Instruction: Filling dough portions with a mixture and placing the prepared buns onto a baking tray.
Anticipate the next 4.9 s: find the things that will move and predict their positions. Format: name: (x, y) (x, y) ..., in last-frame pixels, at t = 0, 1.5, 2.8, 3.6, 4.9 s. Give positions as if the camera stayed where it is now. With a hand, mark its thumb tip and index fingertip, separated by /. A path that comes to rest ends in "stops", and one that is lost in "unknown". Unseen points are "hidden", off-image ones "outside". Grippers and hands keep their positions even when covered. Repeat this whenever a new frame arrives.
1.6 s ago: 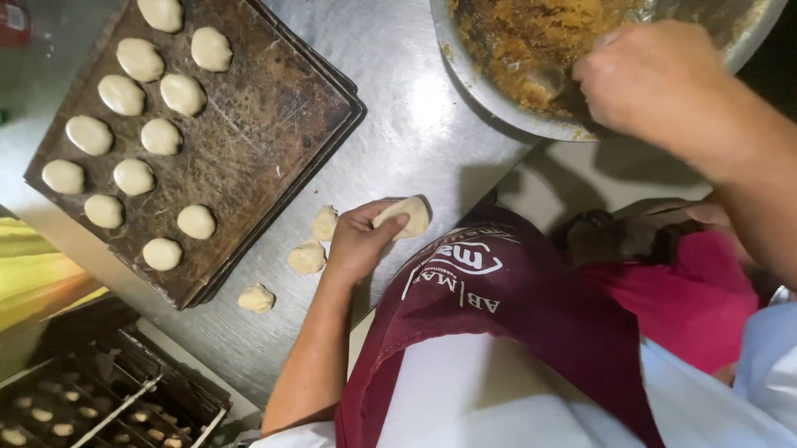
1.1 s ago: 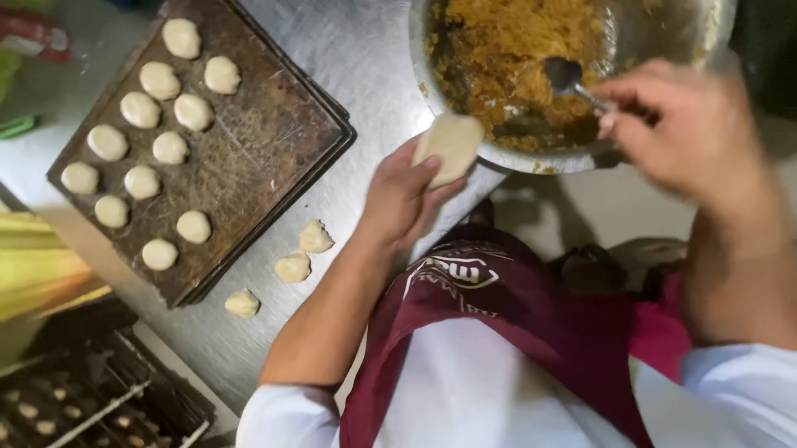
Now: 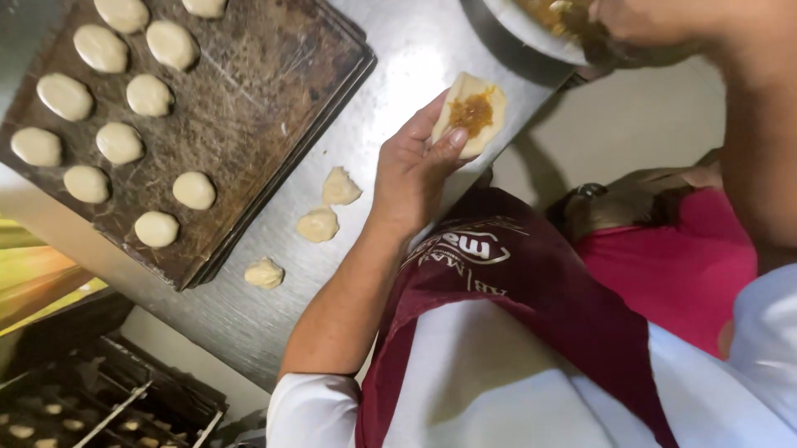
pale dough portion: (471, 115) (449, 136) (216, 151) (234, 157) (234, 157)
pale dough portion: (340, 188) (340, 188) (340, 188) (351, 187) (413, 161)
left hand: (464, 131)/(454, 90) (435, 140)/(441, 146) (179, 293)/(164, 286) (288, 193)/(255, 166) (404, 164)/(379, 127)
right hand: (623, 55)/(615, 56) (456, 120)/(436, 89) (240, 149)/(207, 143) (359, 193)/(350, 182) (607, 19)/(612, 16)

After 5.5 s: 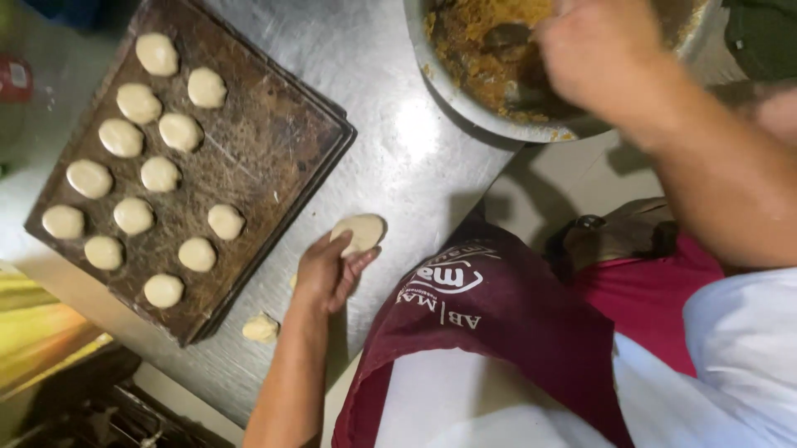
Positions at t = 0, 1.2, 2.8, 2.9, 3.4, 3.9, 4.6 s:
metal spoon: (523, 37) (528, 81) hidden hidden hidden hidden hidden
pale dough portion: (359, 233) (392, 188) (431, 191) (425, 195) (386, 196) (414, 204) (409, 205)
left hand: (351, 233)/(357, 224) (391, 201)/(393, 188) (395, 194)/(419, 172) (396, 205)/(418, 177) (393, 235)/(364, 162) (411, 205)/(408, 204) (396, 206)/(384, 179)
right hand: (579, 59)/(573, 63) (582, 91)/(573, 105) (473, 127)/(463, 115) (439, 168)/(429, 160) (415, 204)/(391, 193) (420, 197)/(412, 197) (420, 188)/(407, 176)

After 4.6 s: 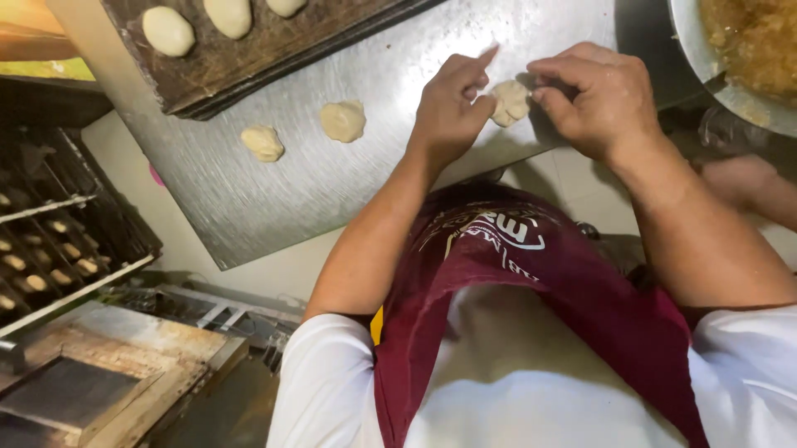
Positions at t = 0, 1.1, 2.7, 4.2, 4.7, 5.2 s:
metal spoon: hidden hidden hidden outside (796, 18) outside
pale dough portion: (508, 102) outside outside stops
pale dough portion: (341, 121) (341, 121) (453, 130) (372, 116) (383, 130) (473, 73)
left hand: (494, 94)/(498, 55) (219, 171)/(214, 160) (440, 139)/(437, 133) (375, 114)/(402, 102) (391, 120)/(402, 108) (510, 56)/(510, 40)
right hand: (537, 89)/(531, 66) outside (750, 28)/(751, 55) outside outside outside

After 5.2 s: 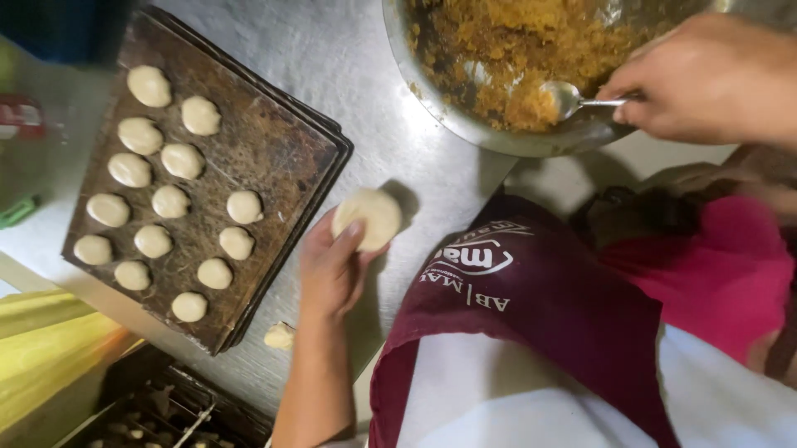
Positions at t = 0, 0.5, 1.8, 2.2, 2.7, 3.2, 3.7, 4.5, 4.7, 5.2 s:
metal spoon: (585, 102) (582, 63) (501, 163) (501, 163) (501, 163) (501, 163) hidden hidden hidden hidden
pale dough portion: (367, 219) (520, 86) (378, 247) (402, 224) (398, 227) (321, 275) (246, 321) (268, 180) (282, 174) (262, 191)
left hand: (361, 227)/(367, 200) (482, 76)/(513, 68) (381, 275)/(372, 226) (390, 224)/(396, 217) (384, 223)/(373, 197) (262, 417)/(229, 419) outside/(189, 444) (218, 265)/(202, 249) (252, 205)/(236, 205) (285, 226)/(255, 207)
right hand: (626, 112)/(610, 101) (610, 115)/(595, 80) (402, 227)/(392, 221) (418, 229)/(390, 193) (413, 223)/(372, 194) (276, 320)/(275, 327) (255, 333)/(231, 315) (281, 169)/(261, 162) (279, 170)/(275, 157) (297, 216)/(269, 173)

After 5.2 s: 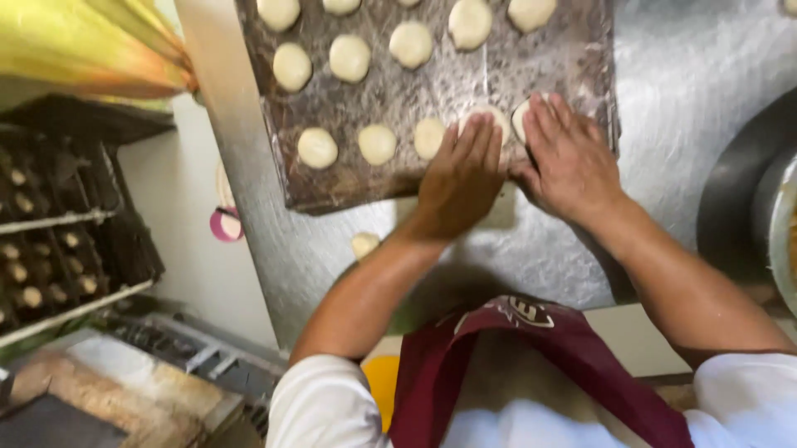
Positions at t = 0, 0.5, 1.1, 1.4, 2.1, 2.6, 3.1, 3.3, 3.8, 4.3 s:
left hand: (502, 166)/(498, 126) (459, 82)/(419, 34) (435, 19)/outside outside (332, 23)/outside (331, 98)/(291, 67) (372, 136)/(341, 95) (358, 160)/(324, 121) (352, 180)/(298, 130) (391, 275)/(374, 237)
right hand: (513, 167)/(525, 107) (485, 52)/outside (434, 89)/(438, 32) outside outside (365, 87)/(362, 57) unknown

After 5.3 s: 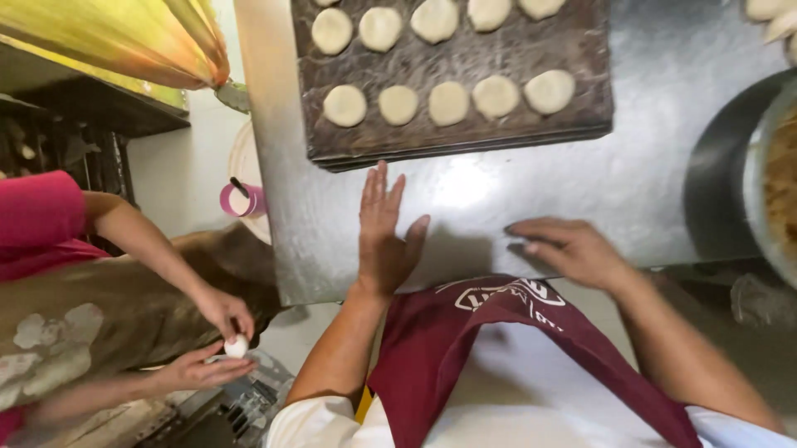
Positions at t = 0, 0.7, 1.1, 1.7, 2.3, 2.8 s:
left hand: (429, 219)/(404, 178) (547, 234)/(553, 213) (547, 323)/(563, 290) (286, 278)/(294, 266) (358, 393)/(361, 397) (379, 386)/(382, 387)
right hand: (528, 249)/(515, 234) (675, 314)/(654, 286) (615, 303)/(581, 290) (424, 275)/(421, 279) (338, 348)/(336, 342) (351, 309)/(345, 310)

